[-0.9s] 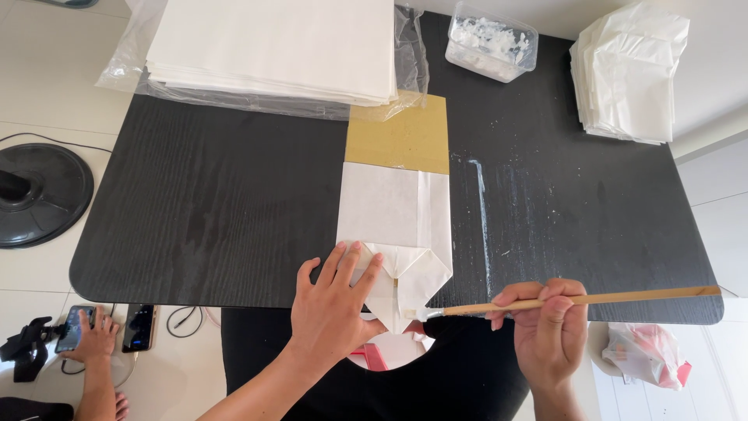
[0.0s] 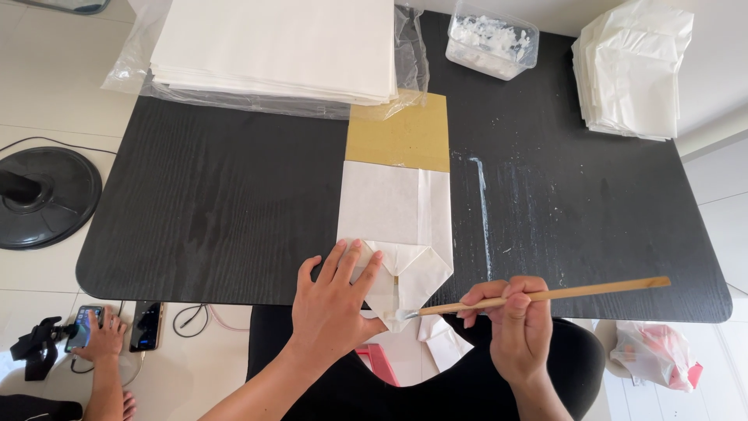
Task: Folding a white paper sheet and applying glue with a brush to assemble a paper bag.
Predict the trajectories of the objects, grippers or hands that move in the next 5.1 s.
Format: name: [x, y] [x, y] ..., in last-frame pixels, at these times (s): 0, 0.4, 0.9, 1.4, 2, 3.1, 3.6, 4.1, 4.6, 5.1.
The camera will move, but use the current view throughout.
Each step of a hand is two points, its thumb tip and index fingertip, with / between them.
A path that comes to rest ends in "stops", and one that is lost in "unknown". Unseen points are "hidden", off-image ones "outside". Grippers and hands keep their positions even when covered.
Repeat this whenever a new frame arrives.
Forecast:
wooden glue brush: [538, 297] [549, 314] [555, 301] [616, 275] [580, 64] [504, 59] stops
white paper bag: [395, 235] [395, 237] [396, 234] [396, 231] [399, 231] [397, 228] [391, 250] [386, 263] [388, 266] [375, 287]
yellow cardboard template: [399, 137] [399, 137] [399, 137] [399, 137] [399, 137] [399, 137] [399, 137] [391, 159] [413, 154] [396, 213]
left hand: [393, 310]/[377, 256] [395, 311]/[377, 256] [392, 307]/[378, 256] [398, 308]/[377, 257] [411, 289]/[384, 247] [401, 270]/[397, 271] [387, 315]/[411, 283] [404, 339]/[410, 301] [395, 351]/[409, 309] [360, 362]/[366, 329]
right hand: [522, 296]/[506, 300] [541, 310]/[522, 312] [550, 300]/[530, 303] [588, 274]/[578, 270] [552, 55]/[560, 55] [495, 84]/[543, 57] [472, 139]/[498, 112] [400, 138]/[427, 116] [433, 139]/[464, 109] [453, 279]/[445, 264]

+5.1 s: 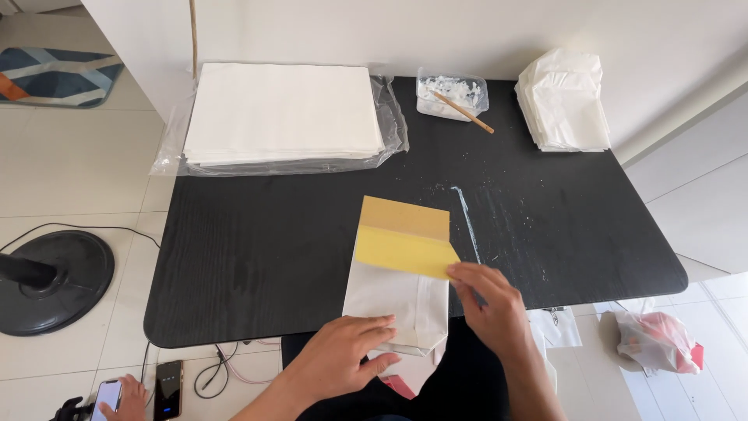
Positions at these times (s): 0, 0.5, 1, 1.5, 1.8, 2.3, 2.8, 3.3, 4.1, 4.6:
white paper bag: [397, 299] [403, 327] [407, 324] [399, 323] [400, 327] [359, 318] [367, 308] [389, 315] [309, 319] [328, 304]
yellow cardboard template: [403, 239] [398, 261] [398, 258] [398, 257] [400, 260] [388, 263] [432, 282] [462, 293] [453, 259] [393, 233]
left hand: [396, 360]/[395, 335] [418, 270]/[408, 233] [421, 266]/[406, 228] [407, 265]/[397, 228] [405, 263]/[394, 223] [382, 328]/[379, 347] [365, 308]/[361, 334] [387, 311]/[380, 337] [241, 336]/[247, 348] [260, 316]/[267, 325]
right hand: [457, 282]/[449, 271] [440, 321]/[432, 294] [420, 263]/[416, 233] [407, 247]/[408, 221] [403, 245]/[408, 217] [390, 233]/[416, 196] [474, 240]/[490, 258] [516, 248]/[520, 269] [492, 203]/[497, 217] [382, 190]/[379, 166]

